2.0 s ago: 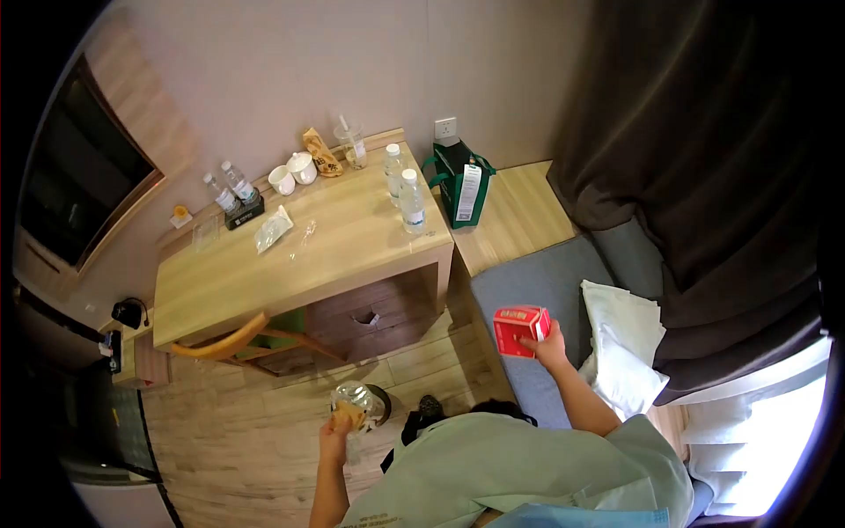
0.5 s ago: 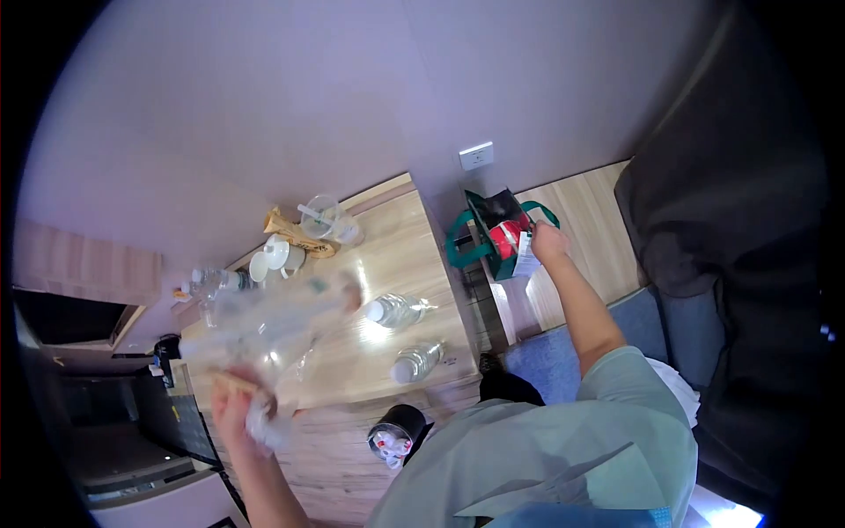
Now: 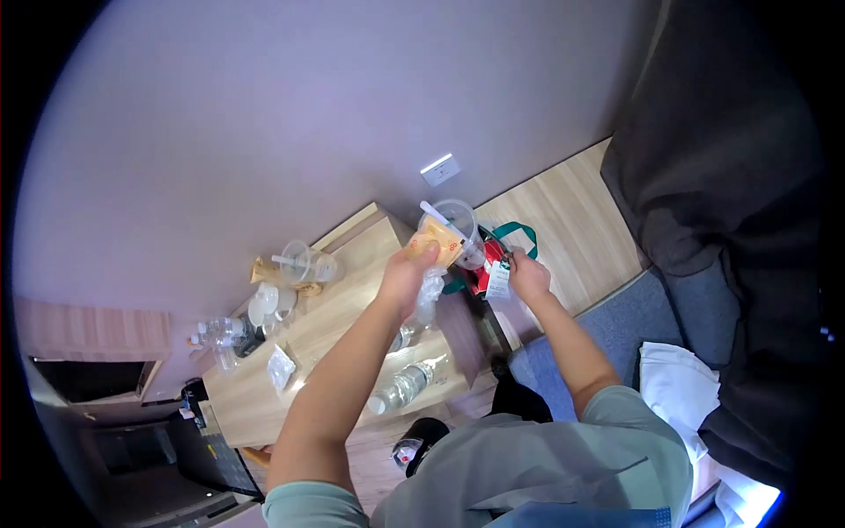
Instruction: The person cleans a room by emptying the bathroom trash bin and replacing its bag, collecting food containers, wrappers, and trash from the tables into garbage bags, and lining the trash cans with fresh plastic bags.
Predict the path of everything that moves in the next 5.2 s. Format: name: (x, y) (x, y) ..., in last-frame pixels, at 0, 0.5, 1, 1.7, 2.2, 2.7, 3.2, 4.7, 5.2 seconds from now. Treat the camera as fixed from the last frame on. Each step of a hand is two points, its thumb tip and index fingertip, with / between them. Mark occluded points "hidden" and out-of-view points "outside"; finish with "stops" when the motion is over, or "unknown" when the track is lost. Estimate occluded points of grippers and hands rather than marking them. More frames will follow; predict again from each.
clear plastic cup with straw: (453, 230) (471, 227) (479, 225) stops
clear plastic cup with straw and drink residue: (306, 264) (306, 264) (306, 264) (301, 268) (339, 212) (472, 239) (487, 245) (523, 387) (523, 387)
green tote bag with receipt: (494, 264) (493, 252) (482, 241) (449, 261) (449, 261) (449, 261) (449, 261) (473, 273) (477, 394)
small yellow paper packet: (437, 242) (470, 241) (498, 265) (315, 467) (303, 486) (503, 406) (504, 407) (417, 454) hidden
fresh clear bin liner: (428, 293) (472, 282) (504, 302) (328, 493) (316, 501) hidden hidden hidden hidden
left hand: (435, 246)/(439, 245) (470, 243)/(467, 241) (500, 263)/(492, 270) (313, 470)/(313, 464) (305, 484)/(303, 478) (488, 411)/(486, 404) (492, 414)/(493, 405) (416, 455)/(417, 445) (513, 413)/(503, 405)
right hand: (513, 261)/(517, 262) (518, 258)/(520, 253) (519, 249)/(523, 244) (293, 287)/(273, 238) (335, 223)/(322, 173) (477, 255)/(471, 207) (491, 267)/(491, 226) (516, 271)/(512, 261) (552, 394)/(545, 394)

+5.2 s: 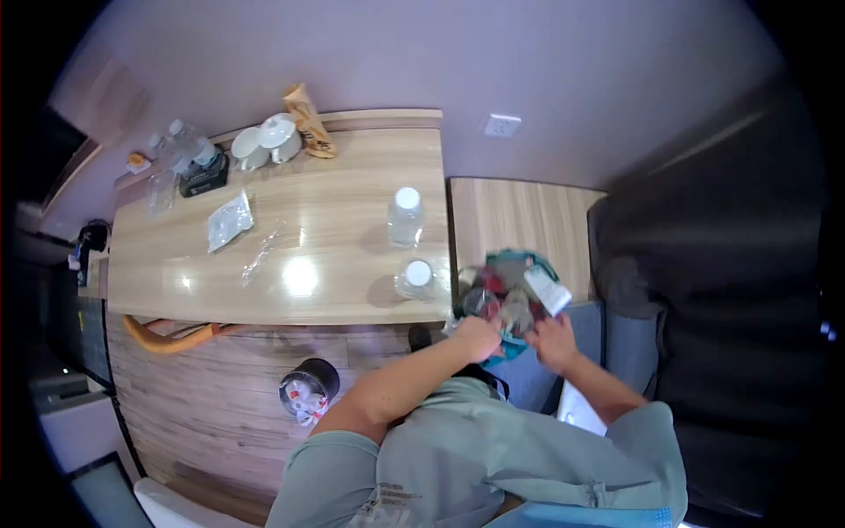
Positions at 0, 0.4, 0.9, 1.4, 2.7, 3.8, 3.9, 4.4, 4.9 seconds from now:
green tote bag with receipt: (508, 304) (495, 340) (479, 314) (500, 317) (429, 378) (297, 410) (294, 415) (290, 425) (296, 430)
fresh clear bin liner: hidden hidden hidden hidden hidden (335, 437) (333, 440) (326, 449) (333, 458)
brown printed paper food bag: (309, 121) (309, 121) (311, 121) (528, 175) (313, 404) stops
white plastic wrapper: (230, 220) (230, 220) (230, 220) (230, 220) (230, 220) (223, 224) (233, 222) (321, 379) hidden
left hand: (494, 353)/(484, 343) (492, 373)/(489, 368) (496, 348)/(492, 356) (489, 366)/(484, 365) (468, 417)/(466, 413) (367, 445)/(364, 444) (359, 449)/(357, 447) (357, 452)/(359, 450) (368, 459)/(365, 460)
right hand: (539, 343)/(533, 341) (482, 200)/(485, 165) (302, 118)/(309, 108) (552, 196)/(549, 190) (494, 389)/(512, 380) (229, 235)/(225, 213) (238, 234)/(236, 217) (320, 396)/(315, 389) (368, 435)/(368, 428)

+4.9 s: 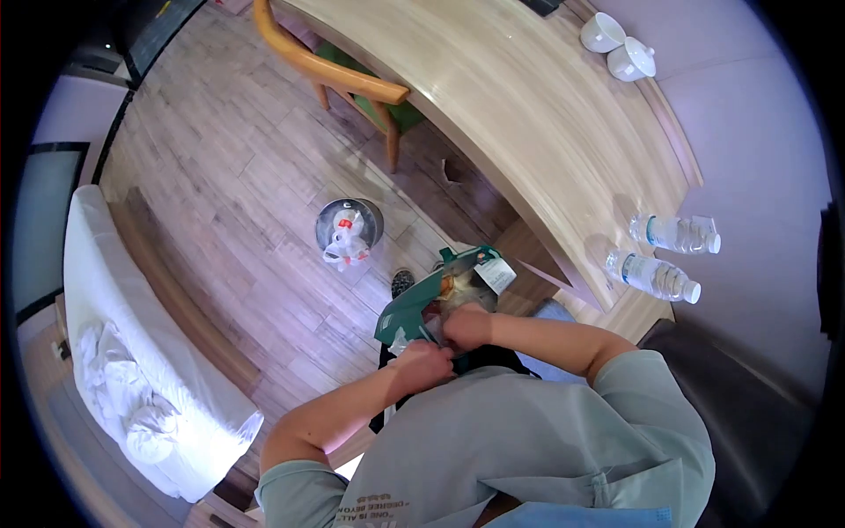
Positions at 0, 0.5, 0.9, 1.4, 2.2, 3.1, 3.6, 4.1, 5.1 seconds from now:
green tote bag with receipt: (438, 298) (432, 301) (448, 310) (454, 302) (451, 284) (421, 246) (418, 249) (417, 250) (411, 250)
fresh clear bin liner: (399, 343) (396, 349) (403, 353) (411, 346) (416, 317) (396, 265) (392, 279) (392, 279) (390, 288)
small paper slip: (448, 172) (448, 172) (448, 172) (448, 172) (448, 172) (448, 172) (445, 183) (437, 185) hidden
left hand: (448, 376)/(437, 372) (444, 379)/(435, 375) (444, 382)/(438, 381) (457, 382)/(444, 377) (456, 350)/(446, 346) (425, 273)/(420, 275) (419, 279)/(416, 281) (420, 281)/(415, 282) (420, 289)/(414, 289)
right hand: (455, 346)/(458, 338) (456, 347)/(450, 348) (459, 355)/(454, 349) (469, 352)/(461, 353) (466, 319)/(460, 314) (440, 195)/(443, 187) (442, 194)/(447, 187) (443, 199)/(444, 194) (395, 262)/(392, 262)

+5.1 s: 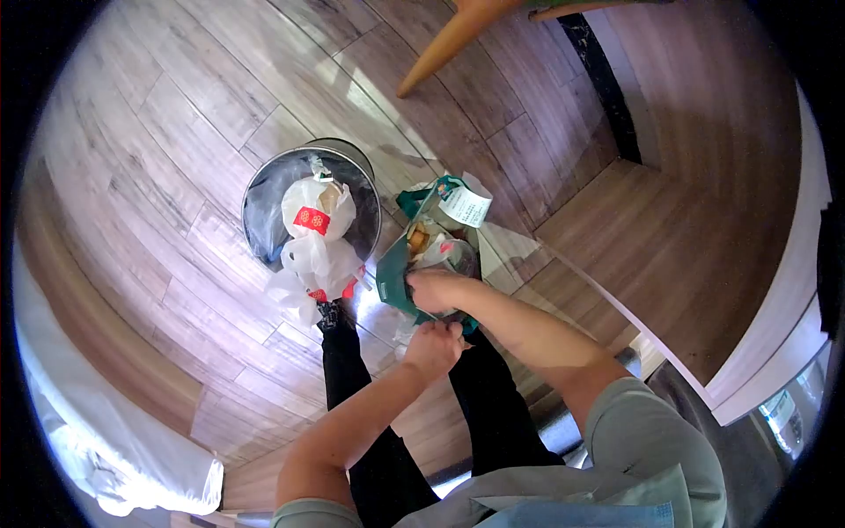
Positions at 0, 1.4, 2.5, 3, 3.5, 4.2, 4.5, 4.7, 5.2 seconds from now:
green tote bag with receipt: (430, 248) (448, 140) (444, 148) stops
fresh clear bin liner: (404, 338) hidden (338, 429) (314, 450) (256, 485) (214, 317) (210, 323) (208, 327) (200, 339)
black bin shell with metal rim: (312, 203) (312, 203) (312, 203) (285, 239) (379, 404) (481, 282) stops
clear bin liner filled with trash: (313, 230) (313, 230) (313, 230) (313, 230) (313, 230) (313, 230) (261, 268) (253, 267) (230, 283)
left hand: (464, 347)/(450, 341) (474, 269)/(468, 258) (332, 398)/(329, 382) (304, 417)/(306, 407) (242, 441)/(244, 438) (193, 278)/(211, 282) (219, 245)/(237, 245) (217, 254)/(234, 253) (204, 293)/(207, 299)
right hand: (416, 291)/(406, 285) (489, 111)/(497, 102) (384, 244)/(395, 232) (339, 255)/(345, 243) (484, 496)/(486, 481) (468, 326)/(453, 324) (342, 233)/(333, 237) (319, 219)/(317, 231) (314, 290)/(320, 283)

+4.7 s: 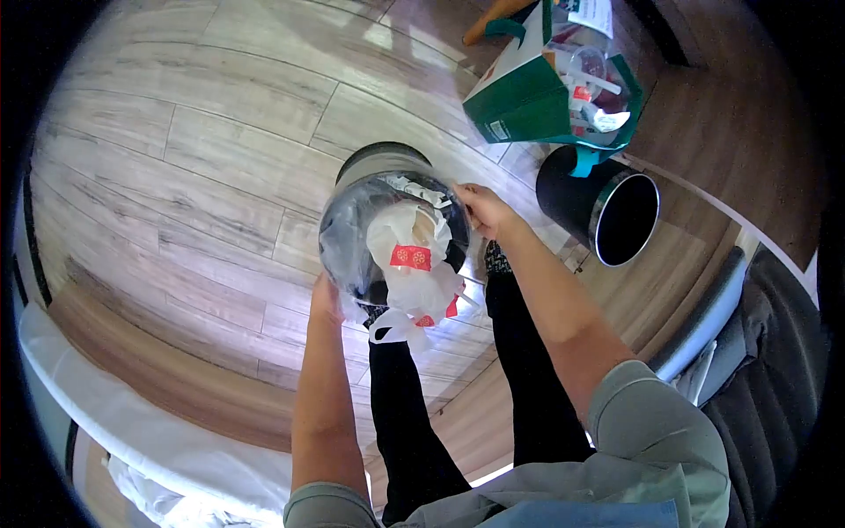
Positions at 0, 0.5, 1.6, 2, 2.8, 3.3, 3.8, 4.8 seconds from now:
fresh clear bin liner: (346, 341) (346, 357) (474, 502) outside hidden hidden hidden (584, 390)
clear bin liner filled with trash: (399, 253) (407, 271) outside (676, 465) (620, 328) (617, 318) stops
left hand: (330, 258)/(347, 251) (339, 304)/(341, 310) outside (581, 514)/(564, 522) (607, 332)/(600, 331) (599, 343)/(593, 342) (592, 344)/(585, 343) (597, 372)/(590, 368)
right hand: (453, 181)/(449, 195) (499, 253)/(504, 243) (675, 413)/(672, 408) (667, 421)/(666, 423) (597, 353)/(601, 353) (597, 339)/(606, 339) (605, 336)/(609, 334) (629, 316)/(631, 313)

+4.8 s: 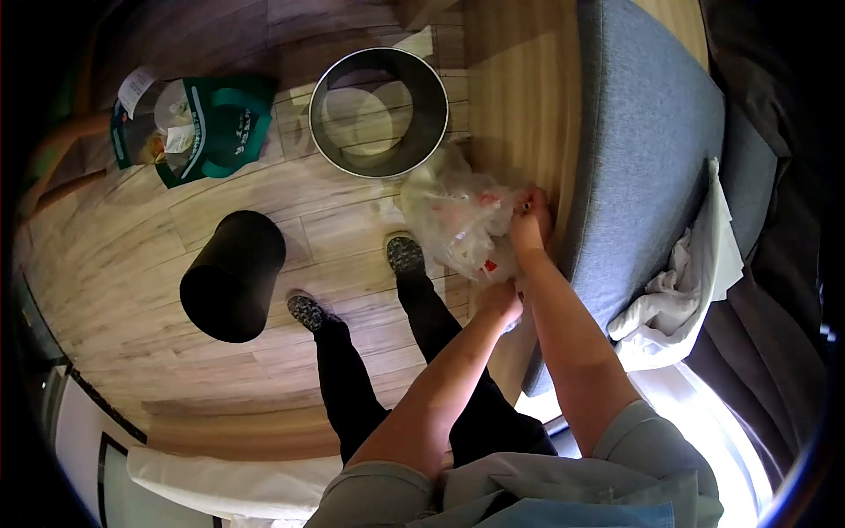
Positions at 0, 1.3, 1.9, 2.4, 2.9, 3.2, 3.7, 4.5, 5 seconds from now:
fresh clear bin liner: (512, 321) outside hidden hidden hidden hidden hidden hidden hidden
clear bin liner filled with trash: (462, 219) (482, 346) stops
left hand: (518, 291)/(513, 287) outside unknown
right hand: (517, 200)/(523, 193) (535, 479)/(537, 468) (515, 472)/(517, 458) (500, 467)/(503, 451) (493, 463)/(497, 446) (493, 463)/(496, 445) outside unknown

